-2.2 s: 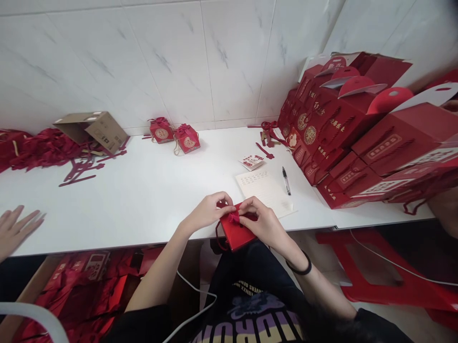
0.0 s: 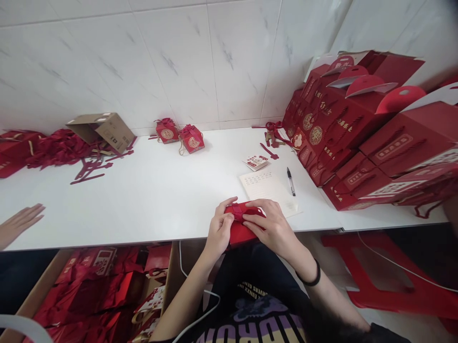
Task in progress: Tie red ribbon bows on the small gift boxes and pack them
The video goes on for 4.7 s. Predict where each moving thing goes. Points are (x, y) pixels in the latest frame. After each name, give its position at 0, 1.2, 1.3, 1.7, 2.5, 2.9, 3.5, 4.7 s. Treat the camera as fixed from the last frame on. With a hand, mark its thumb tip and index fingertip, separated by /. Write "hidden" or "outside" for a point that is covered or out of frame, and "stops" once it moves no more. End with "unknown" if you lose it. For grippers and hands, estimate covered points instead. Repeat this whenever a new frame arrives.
left hand: (231, 212)/(241, 208) (232, 216)/(229, 226) (231, 218)/(229, 228) (231, 219)/(227, 229) (228, 217)/(221, 228) (227, 216)/(221, 228) (225, 216)/(221, 224) (228, 195)/(223, 190)
right hand: (248, 220)/(242, 219) (251, 213)/(266, 232) (250, 212)/(264, 231) (251, 211)/(264, 226) (257, 210)/(263, 220) (260, 211)/(265, 220) (262, 210)/(269, 223) (246, 190)/(249, 189)

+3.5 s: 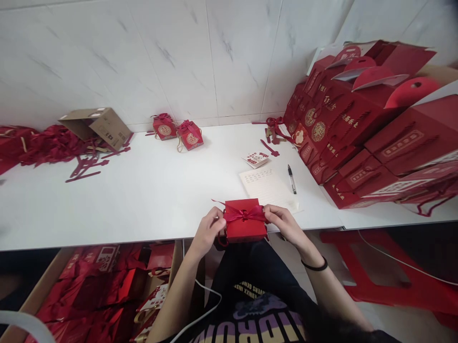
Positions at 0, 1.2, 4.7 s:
left hand: (225, 216)/(220, 223) (227, 193)/(223, 188) (159, 260)/(160, 245)
right hand: (263, 209)/(270, 222) (246, 188)/(249, 187) (276, 167)/(276, 173)

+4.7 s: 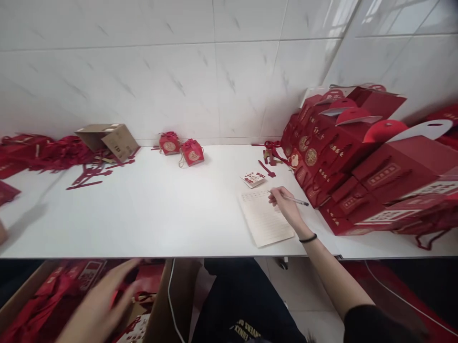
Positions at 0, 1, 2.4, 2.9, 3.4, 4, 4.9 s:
small red gift box with rope handles: (192, 153) (192, 153) (192, 153) (192, 153) (201, 164) (215, 181) (222, 217)
black and clear pen: (292, 199) (275, 183) (286, 180) (283, 188) (282, 186) (286, 187) (273, 191)
red satin ribbon: (190, 145) (190, 145) (190, 145) (190, 145) (200, 157) (214, 174) (223, 208)
left hand: (145, 280)/(149, 263) (320, 282)/(322, 262) unknown
right hand: (272, 188)/(272, 194) (261, 191)/(269, 198) (276, 177)/(276, 184) (269, 179)/(268, 188) (270, 178)/(267, 188) (277, 178)/(278, 180) (232, 199)/(238, 209)

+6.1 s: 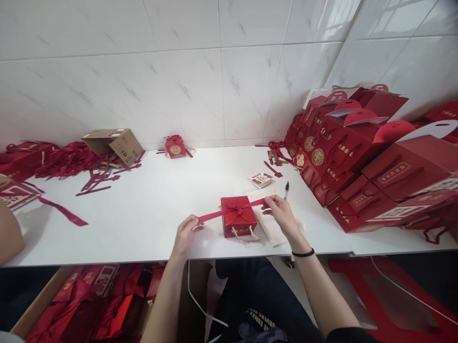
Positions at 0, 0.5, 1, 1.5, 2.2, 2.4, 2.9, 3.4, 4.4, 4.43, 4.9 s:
red satin ribbon: (237, 208) (233, 207) (230, 175) (228, 177) (232, 202) (233, 206) (236, 211) (238, 214) (239, 214) (239, 214) (235, 208)
left hand: (200, 219)/(198, 226) (162, 211)/(163, 215) (219, 163)/(230, 156) (223, 165)/(225, 154) (201, 159)/(194, 149) (190, 174)/(188, 167) (232, 211)/(232, 213) (228, 207)/(229, 211) (229, 203)/(230, 208) (229, 203)/(229, 208) (221, 200)/(223, 199)
right hand: (263, 196)/(265, 202) (300, 187)/(300, 192) (231, 148)/(236, 161) (227, 144)/(229, 157) (252, 163)/(250, 162) (250, 186)/(249, 195) (237, 208)/(238, 212) (239, 210)/(239, 211) (241, 213)/(241, 214) (240, 214)/(241, 214) (245, 213)/(252, 213)

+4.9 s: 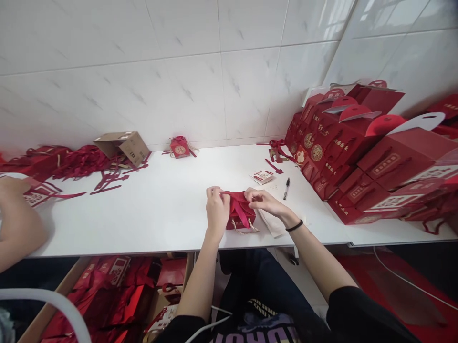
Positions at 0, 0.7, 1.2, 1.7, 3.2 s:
left hand: (223, 194)/(226, 193) (201, 193)/(204, 195) (203, 192)/(205, 192) (175, 190)/(174, 195) (219, 199)/(207, 209)
right hand: (246, 205)/(253, 205) (270, 183)/(269, 189) (306, 179)/(305, 186) (296, 191)/(296, 190) (305, 189)/(306, 192)

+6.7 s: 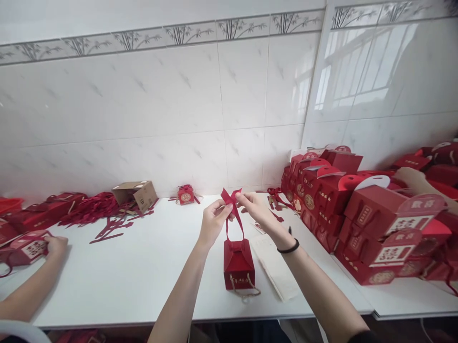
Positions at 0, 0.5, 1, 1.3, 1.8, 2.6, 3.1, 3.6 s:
red satin ribbon: (233, 202) (227, 212) (234, 217) (235, 218) (236, 215) (240, 241) (241, 248) (240, 251)
left hand: (234, 204)/(232, 207) (229, 200)/(228, 204) (234, 212)/(238, 212) (235, 216)/(238, 215) (225, 216)/(225, 214) (199, 238)/(197, 242) (194, 247)/(191, 250) (191, 253)/(188, 252)
right hand: (234, 190)/(232, 199) (234, 228)/(232, 233) (237, 218)/(237, 218) (240, 216)/(229, 213) (247, 204)/(256, 191) (291, 230)/(296, 234) (299, 241)/(305, 246) (310, 261)/(313, 262)

